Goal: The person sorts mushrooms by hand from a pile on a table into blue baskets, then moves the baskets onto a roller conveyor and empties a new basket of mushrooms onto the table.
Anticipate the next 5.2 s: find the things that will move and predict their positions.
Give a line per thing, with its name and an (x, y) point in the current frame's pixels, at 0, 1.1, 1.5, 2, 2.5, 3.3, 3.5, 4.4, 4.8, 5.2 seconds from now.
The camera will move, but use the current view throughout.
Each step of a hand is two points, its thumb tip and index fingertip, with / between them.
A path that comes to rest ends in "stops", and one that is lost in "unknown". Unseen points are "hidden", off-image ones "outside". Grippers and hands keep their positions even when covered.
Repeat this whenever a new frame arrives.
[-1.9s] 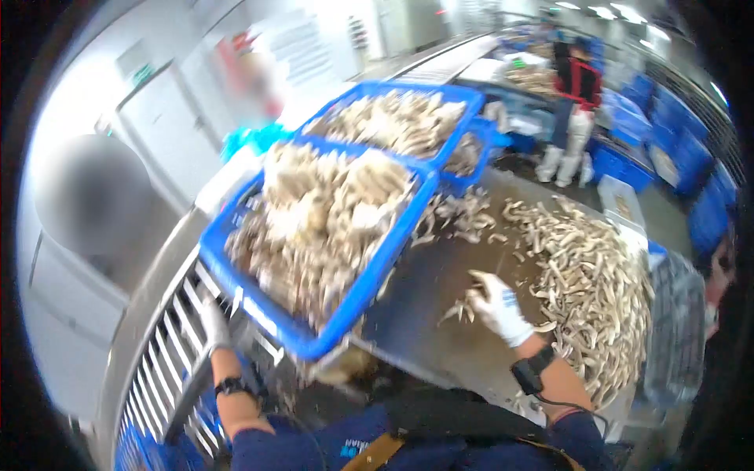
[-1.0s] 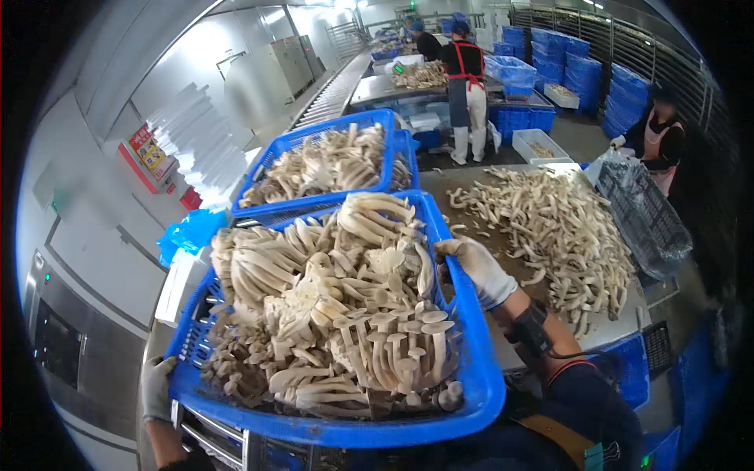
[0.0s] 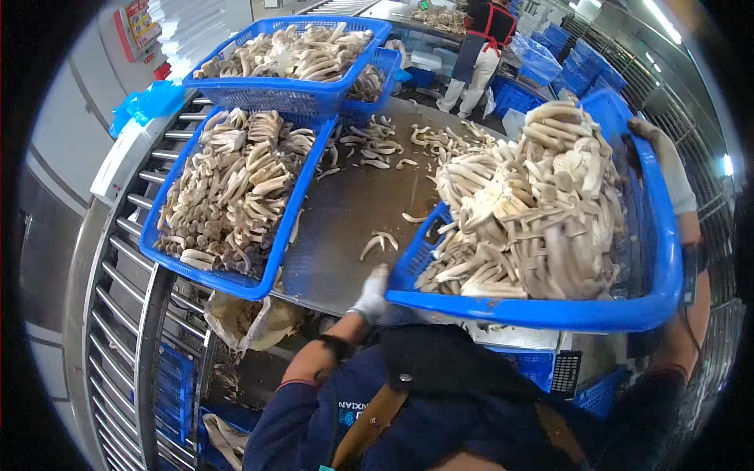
blue plastic basket: (548, 230) (463, 109) (512, 100) (560, 113) (563, 161) (578, 143) (534, 120) (202, 437) (242, 435) (237, 440)
left hand: (387, 273)/(386, 262) (374, 279)/(375, 274) (352, 250)/(355, 250) (310, 258)/(308, 255) (358, 269)/(327, 248) (451, 290)/(455, 264) (424, 287)/(423, 261) (282, 465)/(280, 453) (285, 461)/(286, 457) (275, 468)/(278, 463)
right hand: (635, 144)/(628, 126) (458, 14)/(463, 13) (551, 34)/(554, 5) (671, 112)/(681, 82) unknown

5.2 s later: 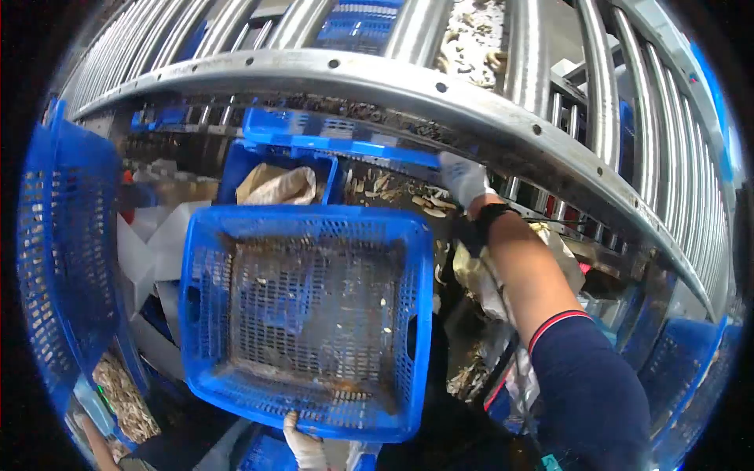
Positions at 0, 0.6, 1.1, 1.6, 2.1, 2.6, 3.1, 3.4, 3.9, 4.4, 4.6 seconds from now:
blue plastic basket: (309, 318) (284, 254) (498, 60) (634, 146) outside stops
blue plastic basket: (344, 106) (539, 124) (539, 124) (539, 124) (539, 124) hidden hidden hidden hidden hidden hidden
small beige mushroom cluster: (482, 443) (482, 443) (482, 443) (482, 443) (482, 443) (482, 443) (482, 443) (493, 437) (503, 439) (530, 441) (534, 430)
left hand: (293, 413)/(298, 401) (261, 364)/(266, 359) (371, 133)/(379, 127) (478, 160)/(474, 155) (515, 310)/(505, 309) outside/(522, 466) outside outside outside outside outside
right hand: (449, 171)/(445, 154) (525, 274)/(526, 258) (507, 423)/(512, 405) (505, 424)/(505, 410) (511, 456)/(511, 441) outside outside outside outside outside outside

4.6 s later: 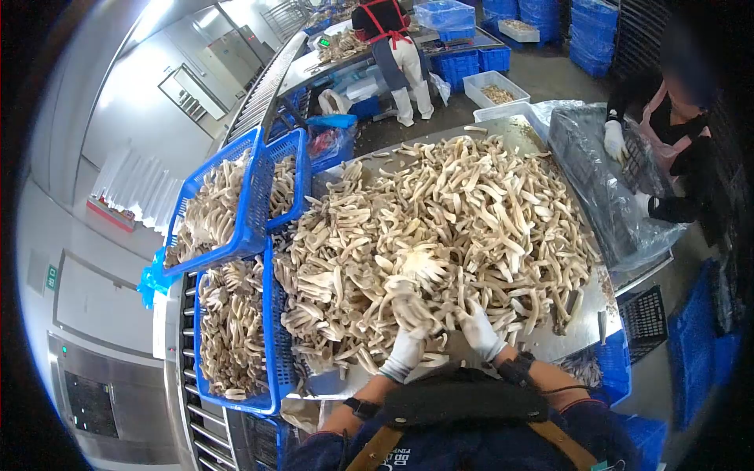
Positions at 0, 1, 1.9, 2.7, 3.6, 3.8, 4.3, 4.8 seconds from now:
small beige mushroom cluster: (412, 309) (435, 350) hidden hidden hidden hidden hidden hidden
beige mushroom clump: hidden (402, 294) (397, 295) (402, 317) (423, 324) (436, 333) (417, 333) hidden
left hand: (433, 326)/(435, 313) (444, 364)/(448, 358) (409, 327)/(404, 315) (403, 333)/(392, 319) (437, 340)/(439, 333) (438, 351)/(440, 351) (436, 348)/(435, 347) (402, 317)/(380, 301)
right hand: (453, 311)/(454, 301) (450, 358)/(451, 339) (396, 305)/(390, 285) (425, 357)/(429, 332) (455, 321)/(445, 318) (456, 329)/(449, 326) (445, 344)/(445, 330) (447, 331)/(450, 308)

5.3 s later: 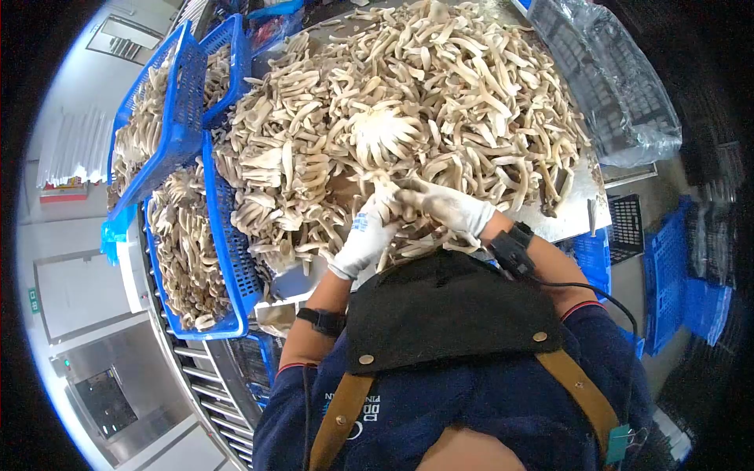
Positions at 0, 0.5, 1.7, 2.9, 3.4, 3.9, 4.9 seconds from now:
large fan-shaped mushroom cluster: (386, 133) (386, 133) (372, 132) (295, 159) hidden hidden hidden
small mushroom bunch: (386, 194) (404, 201) hidden hidden hidden hidden hidden
left hand: (399, 219)/(398, 202) (405, 227)/(398, 196) (343, 147)/(362, 124) (297, 171)/(304, 167) (340, 201)/(335, 186) (346, 167)/(349, 149) (394, 215)/(371, 183)
right hand: (401, 200)/(395, 192) (425, 213)/(420, 197) (391, 156)/(390, 92) (363, 151)/(360, 130) (360, 188)/(359, 159) (356, 167)/(360, 151) (471, 246)/(470, 236)

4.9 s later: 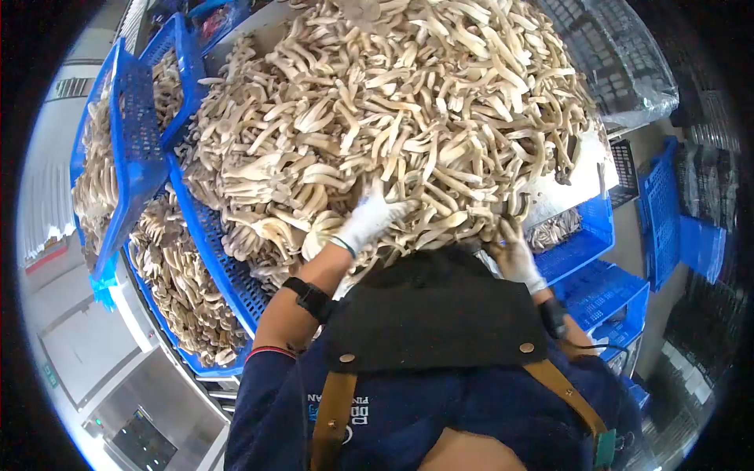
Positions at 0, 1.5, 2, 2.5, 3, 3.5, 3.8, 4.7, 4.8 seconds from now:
brown-capped mushroom bunch: hidden (369, 172) (347, 177) (347, 212) (357, 199) hidden hidden hidden hidden
pale-stemmed mushroom bunch: hidden hidden hidden hidden hidden (397, 178) (376, 165) (354, 164) (334, 150)
left hand: (408, 206)/(373, 174) (365, 182)/(367, 171) (359, 192)/(344, 167) (367, 237)/(366, 215) (372, 219)/(373, 200) (398, 206)/(404, 194) (390, 202)/(393, 191) (362, 182)/(378, 194) (350, 168)/(367, 163)
right hand: (496, 231)/(491, 217) (375, 198)/(392, 140) (385, 195)/(389, 156) (366, 233)/(359, 207) (361, 221)/(343, 198) (400, 192)/(400, 190) (404, 192)/(399, 176) (395, 169)/(407, 113) (390, 158)/(407, 104)

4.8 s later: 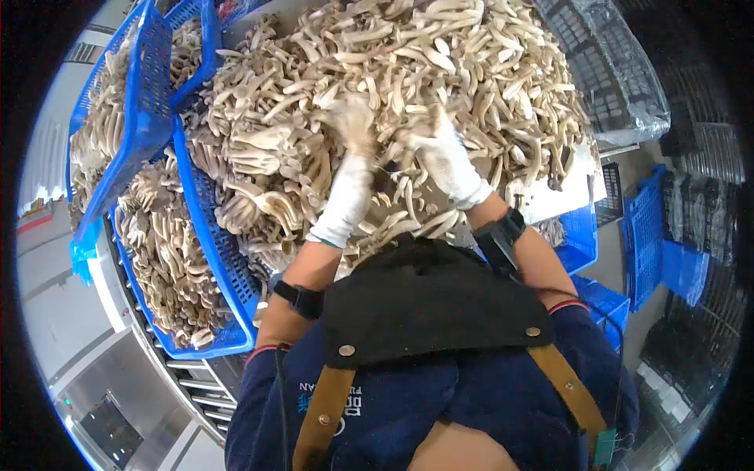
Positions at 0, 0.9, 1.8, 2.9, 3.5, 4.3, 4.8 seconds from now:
handful of beige mushrooms: hidden hidden hidden hidden hidden (336, 129) (359, 144)
left hand: (367, 142)/(382, 141) (355, 204)/(351, 197) (335, 125)/(323, 113) (359, 205)/(363, 191) (364, 186)/(370, 175) (350, 144)/(325, 137) (360, 159)/(357, 136)
right hand: (409, 135)/(425, 93) (338, 152)/(316, 130) (329, 104)/(339, 77) (375, 179)/(366, 170) (385, 166)/(379, 155) (379, 145)/(389, 115) (366, 148)/(364, 126)

